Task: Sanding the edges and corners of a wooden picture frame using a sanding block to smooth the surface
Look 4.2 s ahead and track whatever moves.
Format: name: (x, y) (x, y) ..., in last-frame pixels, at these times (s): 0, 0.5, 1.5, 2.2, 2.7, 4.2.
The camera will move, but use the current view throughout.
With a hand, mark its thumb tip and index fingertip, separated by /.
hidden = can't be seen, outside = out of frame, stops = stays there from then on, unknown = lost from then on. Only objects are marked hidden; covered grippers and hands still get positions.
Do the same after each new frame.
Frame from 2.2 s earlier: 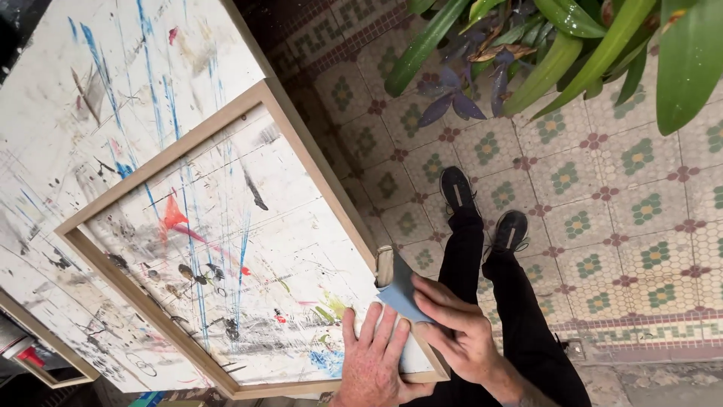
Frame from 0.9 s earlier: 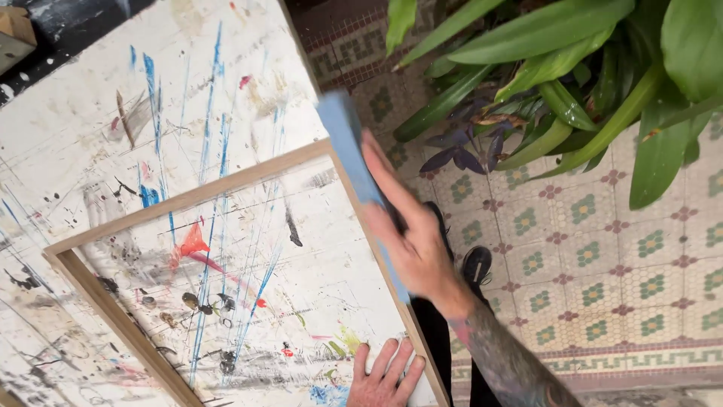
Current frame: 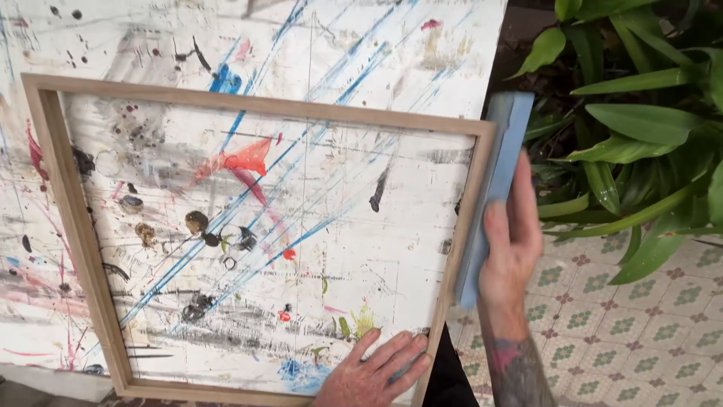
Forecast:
blue sanding block: (495, 194) (501, 165) (515, 133) (508, 149) (490, 210) (495, 177)
left hand: (407, 382)/(425, 356) (404, 390)/(423, 358) outside/(430, 357) outside/(428, 356) (406, 382)/(428, 360) (400, 382)/(425, 359)
right hand: (491, 205)/(526, 158) (499, 175)/(530, 127) (516, 149)/(551, 100) (498, 166)/(541, 114) (486, 223)/(520, 177) (488, 196)/(525, 147)

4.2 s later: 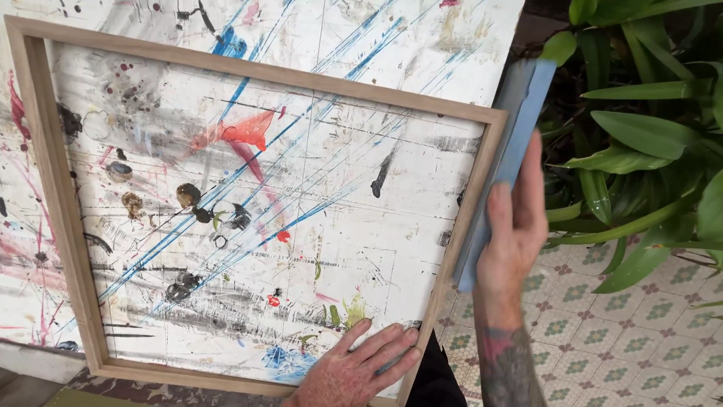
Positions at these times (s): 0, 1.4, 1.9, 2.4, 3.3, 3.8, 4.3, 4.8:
blue sanding block: (505, 170) (493, 139) (474, 180) (445, 248) (448, 260) (445, 262) (451, 210) (453, 182)
left hand: (390, 373)/(416, 352) (386, 381)/(390, 349) unknown
right hand: (498, 187)/(537, 141) (486, 174)/(514, 127) (463, 227)/(493, 187) (438, 281)/(463, 248) (441, 282)/(468, 256) (435, 282)/(470, 257) (442, 252)/(471, 220) (439, 228)/(472, 197)

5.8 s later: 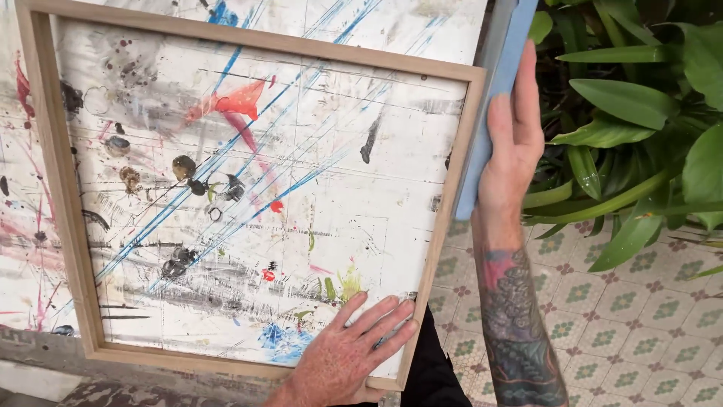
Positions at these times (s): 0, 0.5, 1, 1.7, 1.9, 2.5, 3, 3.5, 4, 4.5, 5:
blue sanding block: (493, 107) (468, 185) (483, 90) (470, 198) (492, 121) (486, 119) (478, 113) (467, 141) (437, 245) (432, 258) (413, 362)
left hand: (384, 400)/(414, 324) (393, 398)/(415, 325) (390, 399)/(417, 321) (398, 401)/(417, 323) (397, 402)/(418, 322) (395, 402)/(417, 322) (391, 400)/(417, 320) (392, 389)/(409, 304) (383, 385)/(405, 305) (382, 391)/(400, 306) (378, 380)/(402, 304)
right hand: (491, 115)/(524, 69) (475, 173)/(507, 130) (482, 99)/(520, 50) (467, 186)/(502, 142) (486, 143)/(522, 97) (489, 125)/(525, 80) (474, 120)/(516, 68) (470, 146)/(499, 102) (429, 275)/(459, 231) (425, 272)/(448, 238) (411, 375)/(436, 336)

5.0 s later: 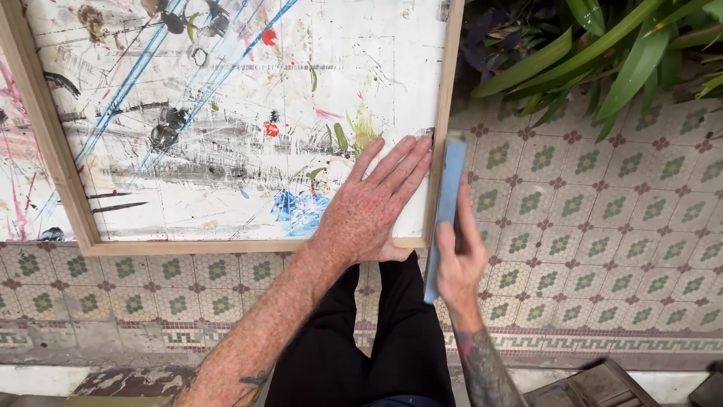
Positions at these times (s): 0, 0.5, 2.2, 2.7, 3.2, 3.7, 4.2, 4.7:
blue sanding block: (445, 217) (439, 206) hidden hidden (355, 263) (363, 267) (371, 271) (362, 290)
left hand: (408, 253)/(430, 155) (419, 252)/(418, 163) outside (441, 102)/(414, 61) (406, 16)/(434, 25) (426, 277)/(450, 266) (452, 96)/(452, 42) (435, 245)/(464, 238)
right hand: (445, 226)/(465, 190) (429, 230)/(446, 200) unknown

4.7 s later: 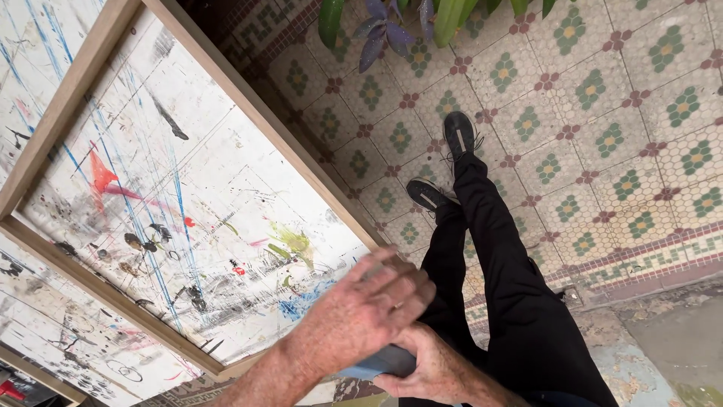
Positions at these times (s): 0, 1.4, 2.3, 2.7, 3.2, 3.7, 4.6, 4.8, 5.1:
blue sanding block: (378, 364) (351, 215) (414, 287) (411, 285) (416, 282) (356, 223) (324, 189) (232, 86) (232, 86)
left hand: (413, 305)/(434, 288) (412, 310)/(358, 252) (412, 311)/(359, 254) (412, 311)/(359, 254) (416, 314)/(359, 254) (413, 312)/(358, 256) (413, 309)/(363, 256) (412, 308)/(364, 255) (416, 316)/(371, 267)
right hand: (378, 380)/(368, 338) (377, 239)/(369, 213) (429, 313)/(424, 288) (428, 312)/(425, 287) (432, 303)/(429, 282) (382, 249)/(374, 224) (350, 218)/(339, 190) (274, 127)/(255, 88) (269, 124)/(252, 87)

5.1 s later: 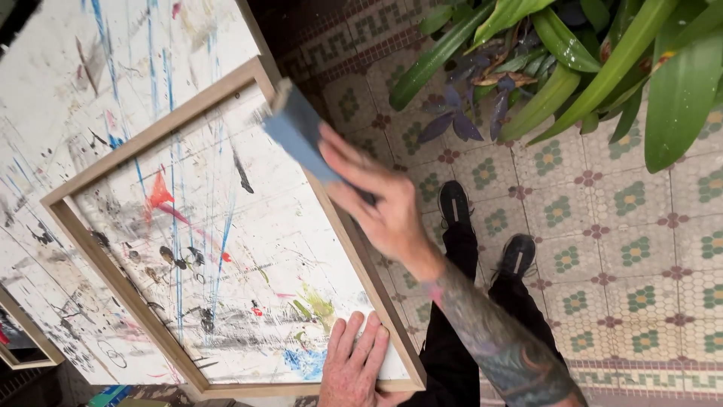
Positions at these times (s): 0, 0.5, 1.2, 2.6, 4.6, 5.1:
blue sanding block: (310, 142) (274, 58) (357, 238) (311, 138) (346, 217) (354, 231)
left hand: (414, 395)/(384, 332) (403, 376)/(390, 334) (393, 363)/(387, 334) (413, 381)/(391, 327) unknown
right hand: (332, 183)/(328, 150) (297, 107)/(290, 57) (369, 276)/(370, 241) (317, 157)/(315, 106) (352, 240)/(350, 199) (360, 248)/(359, 213)

